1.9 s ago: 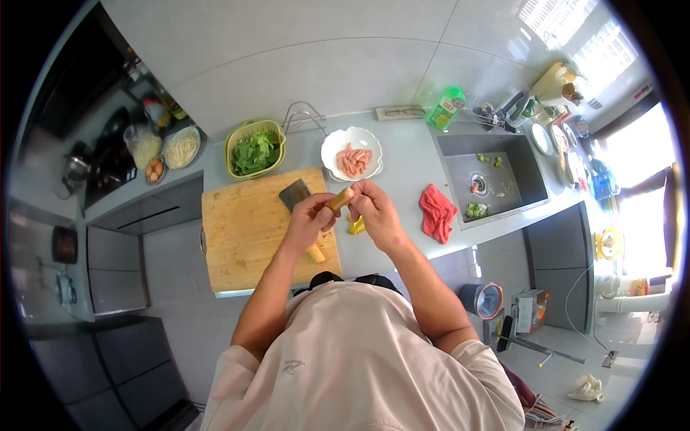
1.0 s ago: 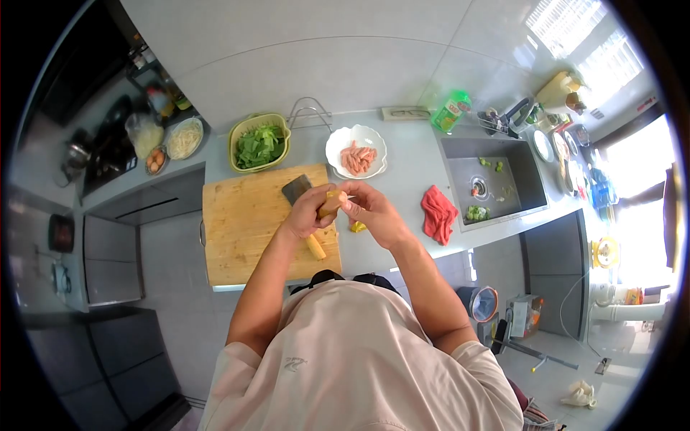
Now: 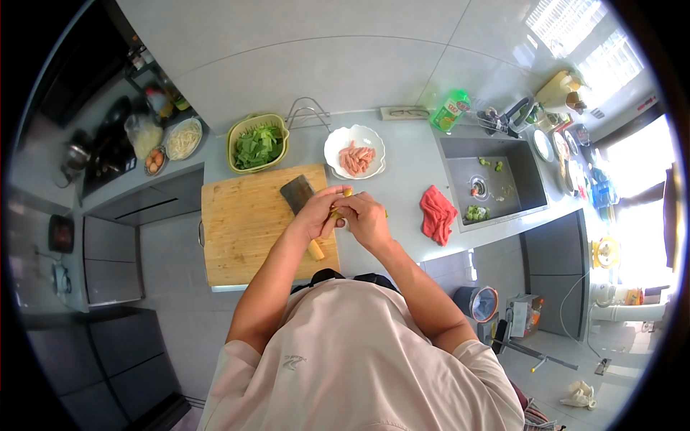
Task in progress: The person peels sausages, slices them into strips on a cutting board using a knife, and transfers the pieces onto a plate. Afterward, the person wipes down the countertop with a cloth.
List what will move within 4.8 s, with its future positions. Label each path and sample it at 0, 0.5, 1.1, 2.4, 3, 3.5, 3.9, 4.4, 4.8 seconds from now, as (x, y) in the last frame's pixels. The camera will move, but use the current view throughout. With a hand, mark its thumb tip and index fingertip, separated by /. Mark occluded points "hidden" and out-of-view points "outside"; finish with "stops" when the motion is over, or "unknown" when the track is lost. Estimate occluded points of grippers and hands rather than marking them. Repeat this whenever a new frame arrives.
cleaver with wooden handle: (299, 196) (299, 196) (299, 196) (268, 214) (229, 245) (227, 245) (222, 242) (228, 239) (246, 226)
pink sausage: (331, 220) (325, 236) (312, 240) (273, 236) (259, 238) (261, 240) (259, 239) (260, 239) (269, 231)
yellow sausage wrapper: (341, 203) (352, 198) (378, 187) (374, 203) stops
left hand: (340, 194)/(351, 192) (357, 201)/(358, 198) (342, 214)/(347, 203) (266, 250)/(266, 234) (263, 252)/(259, 238) (263, 252)/(259, 238) (262, 251)/(258, 237) (262, 249)/(257, 235) (261, 237)/(260, 228)
right hand: (342, 210)/(338, 203) (364, 188)/(365, 185) (396, 184)/(394, 183) (310, 237)/(317, 222) (295, 253)/(299, 248) (293, 256)/(297, 249) (288, 255)/(294, 249) (286, 249)/(292, 245) (300, 241)/(309, 244)

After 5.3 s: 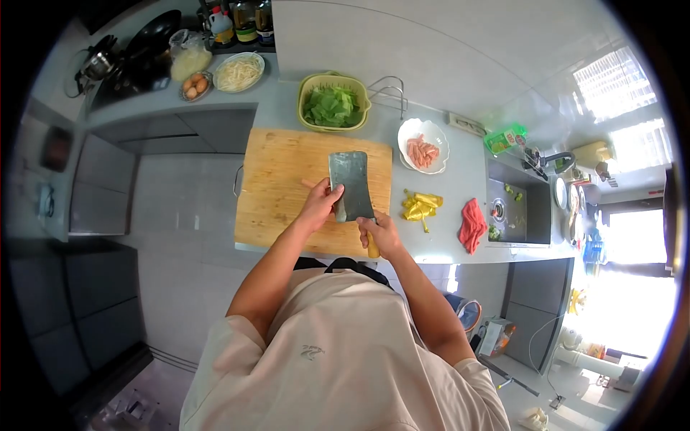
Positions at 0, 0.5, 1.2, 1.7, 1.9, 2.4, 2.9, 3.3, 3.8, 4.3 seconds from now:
cleaver with wooden handle: (353, 192) (370, 198) (359, 211) (360, 213) (355, 214) (352, 215) stops
left hand: (341, 183)/(344, 184) (320, 208)/(324, 201) (322, 211)/(330, 203) (328, 220)/(334, 207) (329, 220)/(334, 207) (329, 223)/(333, 209) (328, 222)/(332, 208) (327, 222)/(330, 208) (325, 221)/(326, 206) (324, 221)/(323, 206)
right hand: (359, 220)/(361, 225) (377, 224)/(380, 230) (384, 232)/(383, 227) (387, 229)/(386, 226) (383, 231)/(383, 228) (382, 234)/(381, 232) (379, 235)/(378, 231) (376, 237)/(376, 231) stops

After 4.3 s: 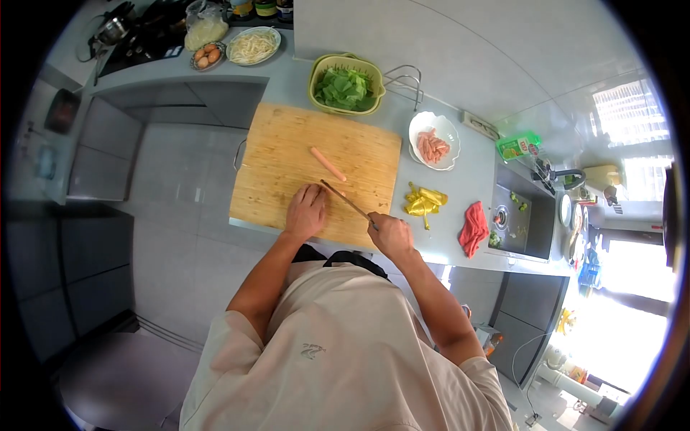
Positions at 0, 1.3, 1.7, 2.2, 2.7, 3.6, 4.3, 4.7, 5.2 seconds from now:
cleaver with wooden handle: (348, 201) (344, 197) (340, 201) (341, 199) (339, 197) (332, 198) (346, 202) (333, 204) (343, 190)
pink sausage: (330, 191) (320, 187) (320, 185) (320, 186) (319, 186) (314, 188) (328, 166) stops
pink sausage half: (329, 164) (329, 164) (329, 164) (329, 164) (329, 164) (329, 164) (326, 163) (328, 165) (298, 156)
left hand: (323, 205)/(324, 189) (316, 203)/(317, 188) (314, 203)/(315, 189) (312, 203)/(313, 188) (310, 205)/(311, 189) (308, 205)/(308, 189) (307, 161)/(315, 150) (317, 161)/(321, 155) (287, 162)/(287, 157)
right hand: (372, 226)/(371, 219) (367, 222)/(367, 214) (364, 222)/(363, 215) (366, 218)/(366, 215) (364, 218)/(364, 213) (360, 216)/(360, 212) (367, 223)/(366, 217) (355, 229)/(354, 223) (362, 215)/(363, 210)

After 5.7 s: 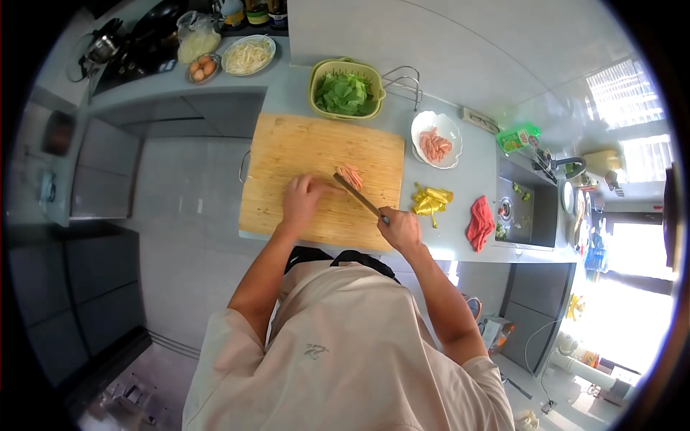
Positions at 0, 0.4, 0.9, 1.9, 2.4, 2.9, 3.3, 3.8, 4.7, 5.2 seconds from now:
cleaver with wooden handle: (359, 196) (358, 201) (358, 201) (351, 201) (350, 200) (342, 199) (341, 198) (338, 197) (335, 196) (329, 195)
left hand: (317, 195)/(326, 184) (330, 206)/(335, 190) (330, 206)/(335, 191) (323, 204)/(327, 189) (320, 204)/(322, 189) (317, 202)/(320, 188) (315, 203)/(317, 187) (314, 202)/(317, 186) (307, 201)/(309, 184) (307, 199)/(309, 184)
right hand: (382, 220)/(381, 214) (384, 225)/(382, 218) (381, 225)/(380, 220) (374, 224)/(374, 219) (371, 224)/(371, 219) (366, 225)/(368, 221) (365, 225)/(366, 219) (360, 224)/(361, 218) (358, 221)/(361, 218) (351, 219)/(354, 214)

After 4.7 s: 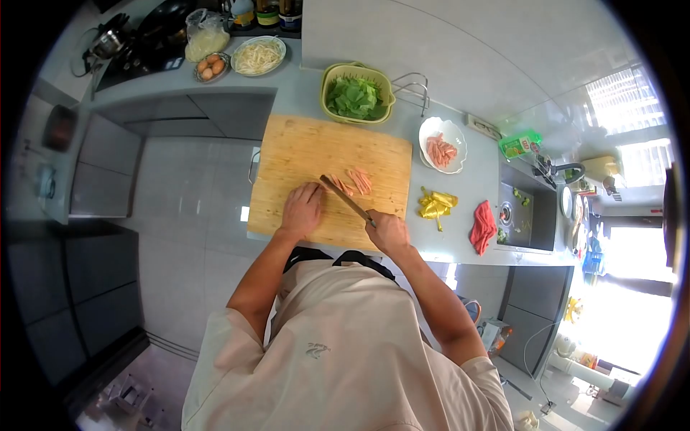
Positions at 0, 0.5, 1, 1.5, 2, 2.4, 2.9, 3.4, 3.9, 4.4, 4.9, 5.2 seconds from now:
cleaver with wooden handle: (346, 198) (340, 198) (341, 199) (352, 200) (371, 201) (377, 207) (388, 200) (393, 196) (344, 196) (441, 171) (470, 170) (465, 169)
pink sausage: (359, 181) (359, 181) (359, 181) (359, 181) (356, 175) (361, 178) (341, 181) (351, 180) (331, 178) (431, 157) (449, 155) (443, 151)
left hand: (318, 203)/(321, 187) (318, 201)/(321, 186) (315, 201)/(318, 186) (308, 194)/(311, 184) (352, 188)/(354, 182) (357, 182)/(355, 182) (326, 180)/(315, 164) (357, 186)/(334, 157) (355, 180)/(329, 154) (448, 157)/(449, 147) (461, 147)/(460, 144) (456, 124)/(450, 121)
right hand: (369, 224)/(371, 220) (361, 221)/(364, 217) (365, 220)/(367, 215) (368, 220)/(370, 212) (399, 223)/(390, 209) (408, 229)/(398, 216) (409, 227)/(409, 216) (396, 215)/(394, 218) (343, 215)/(343, 217) (435, 188)/(432, 189) (473, 187)/(469, 189) (468, 189)/(464, 193)

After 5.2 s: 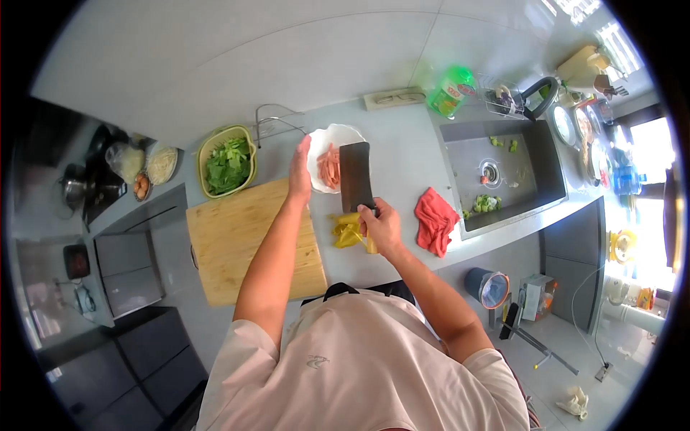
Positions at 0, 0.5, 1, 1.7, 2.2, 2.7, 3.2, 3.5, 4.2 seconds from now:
cleaver with wooden handle: (357, 181) (283, 235) stops
red cloth: (436, 221) (436, 221) (438, 217) (350, 222) (437, 204) (348, 237) (438, 185) (378, 225) (416, 210)
yellow sausage wrapper: (347, 220) (347, 220) (347, 220) (361, 208) (430, 170) (402, 200) (463, 188) hidden hidden
crumpled yellow wrappers: (347, 233) (347, 233) (347, 233) (411, 221) (458, 211) (443, 213) (457, 216) (454, 239) (454, 239)
left hand: (305, 145)/(313, 136) (257, 226)/(257, 213) (331, 234)/(334, 219) (325, 240)/(328, 219) (333, 238)/(332, 216) (317, 231)/(315, 210) (323, 241)/(326, 223) (325, 237)/(326, 219) (332, 240)/(332, 225)
right hand: (361, 209)/(362, 213) (296, 269)/(284, 257) (408, 238)/(413, 222) (343, 250)/(337, 236) (429, 215)/(434, 199) (334, 269)/(329, 252) (427, 210)/(426, 190) (374, 252)/(378, 233) (408, 238)/(404, 221)

